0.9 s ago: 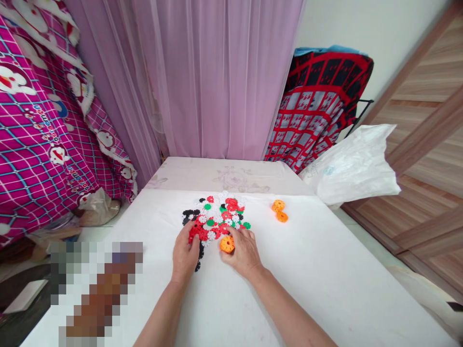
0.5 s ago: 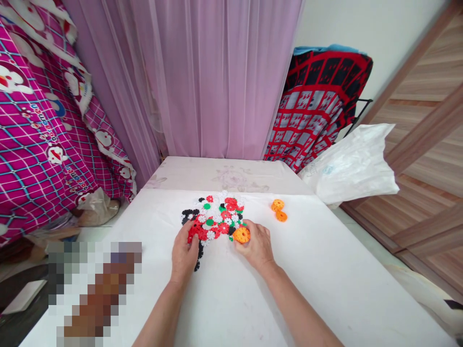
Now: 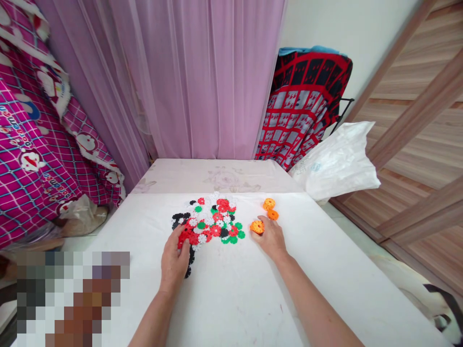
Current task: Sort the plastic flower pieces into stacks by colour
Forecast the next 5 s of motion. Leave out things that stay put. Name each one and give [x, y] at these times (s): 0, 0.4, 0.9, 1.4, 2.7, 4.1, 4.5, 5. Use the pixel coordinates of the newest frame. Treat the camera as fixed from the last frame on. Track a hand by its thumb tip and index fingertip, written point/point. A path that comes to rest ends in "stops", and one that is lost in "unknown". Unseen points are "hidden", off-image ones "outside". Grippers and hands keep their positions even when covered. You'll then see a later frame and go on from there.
stack of orange flower pieces: [257, 227] [258, 226] [258, 226] [257, 227] [259, 208] stops
right hand: [254, 230]/[257, 218] [253, 229]/[258, 221] [252, 227]/[259, 222] [262, 243]/[254, 238] [256, 220]/[253, 219] [258, 217]/[257, 215] stops

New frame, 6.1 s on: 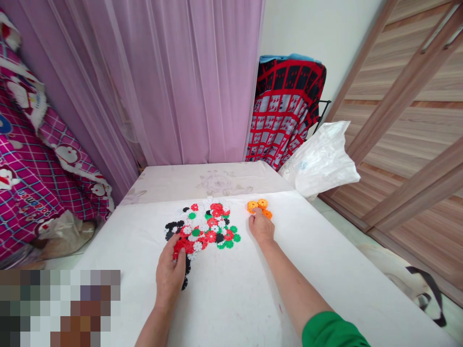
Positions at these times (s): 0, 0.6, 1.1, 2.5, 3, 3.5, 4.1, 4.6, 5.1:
stack of red flower pieces: hidden hidden hidden hidden hidden [185, 271] [183, 256] [190, 269] [190, 269]
left hand: [181, 249]/[180, 235] [181, 248]/[179, 235] [197, 249]/[190, 231] [184, 255]/[184, 244] [188, 247]/[184, 237] [184, 279]/[183, 265] [182, 262]/[181, 250] [161, 256]/[163, 247] [160, 254]/[161, 244]
right hand: [252, 217]/[254, 211] [253, 230]/[249, 229] [229, 240]/[228, 229] [225, 250]/[218, 246] [226, 250]/[219, 246] [220, 248]/[213, 243] [208, 244]/[206, 239] [211, 243]/[212, 234] [193, 274]/[190, 265]

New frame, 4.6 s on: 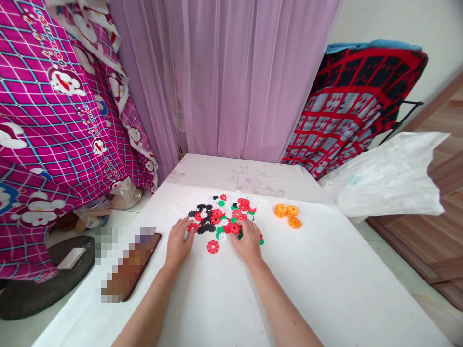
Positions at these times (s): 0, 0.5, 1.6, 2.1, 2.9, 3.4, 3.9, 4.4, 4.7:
stack of red flower pieces: [213, 247] [213, 247] [239, 248] [249, 252] [242, 255] stops
red flower piece: hidden hidden [229, 227] [229, 227] [229, 227] [229, 228] [240, 239] [241, 250] hidden
right hand: [234, 231]/[235, 224] [215, 251]/[213, 243] [239, 250]/[239, 243] [248, 254]/[247, 248] [244, 258]/[240, 252] [233, 234]/[230, 228] [238, 244]/[239, 233] [240, 258]/[240, 247] [241, 256]/[240, 248]

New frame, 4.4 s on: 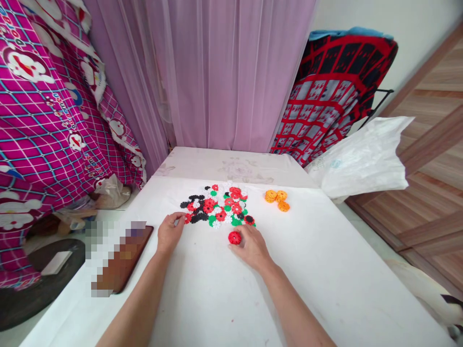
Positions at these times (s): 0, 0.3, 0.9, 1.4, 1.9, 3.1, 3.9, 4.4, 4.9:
small black flower piece: [250, 219] [250, 219] [250, 219] [249, 218] [255, 210] [251, 210] stops
red flower piece: [250, 223] [250, 223] [251, 222] [251, 221] [251, 218] [251, 232] [233, 234] hidden hidden
right hand: [234, 244]/[234, 233] [235, 242]/[234, 234] [232, 236]/[234, 230] [250, 223]/[249, 219] [252, 214]/[253, 209] [250, 236]/[250, 225] [234, 240]/[236, 220] [234, 241]/[234, 221] [240, 236]/[241, 217]

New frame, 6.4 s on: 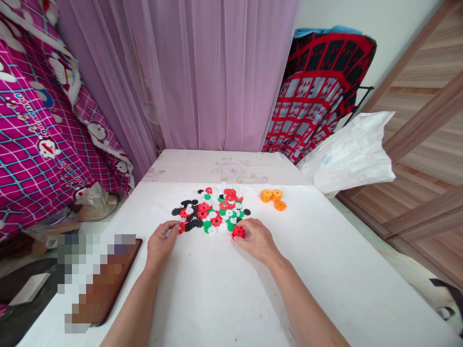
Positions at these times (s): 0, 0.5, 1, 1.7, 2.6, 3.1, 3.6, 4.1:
red flower piece: hidden hidden hidden [225, 206] [226, 205] [225, 207] [240, 225] [238, 233]
right hand: [240, 237]/[236, 230] [239, 239]/[235, 230] [238, 237]/[235, 227] [240, 215]/[234, 212] [227, 209]/[224, 202] [224, 211]/[224, 204] [240, 231]/[238, 220] [239, 240]/[236, 228]

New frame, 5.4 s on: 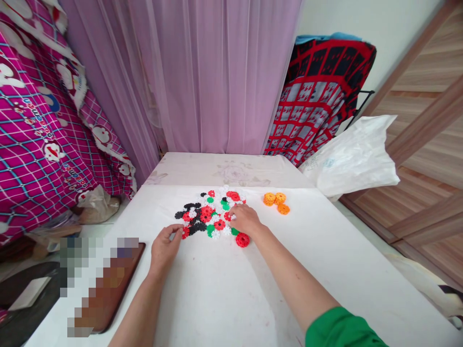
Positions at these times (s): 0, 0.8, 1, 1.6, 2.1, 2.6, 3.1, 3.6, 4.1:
red flower piece: [229, 216] [240, 213] [247, 233] [243, 237] hidden hidden hidden hidden hidden
red flower piece: hidden hidden hidden [240, 207] [240, 208] [243, 208] [245, 236] [244, 237] hidden
right hand: [233, 222]/[229, 218] [239, 221]/[238, 214] [247, 239]/[244, 226] [246, 244]/[239, 228] [236, 209]/[242, 206] [244, 214]/[245, 205] [245, 245]/[244, 233] [244, 246]/[241, 231] [248, 211]/[246, 209]

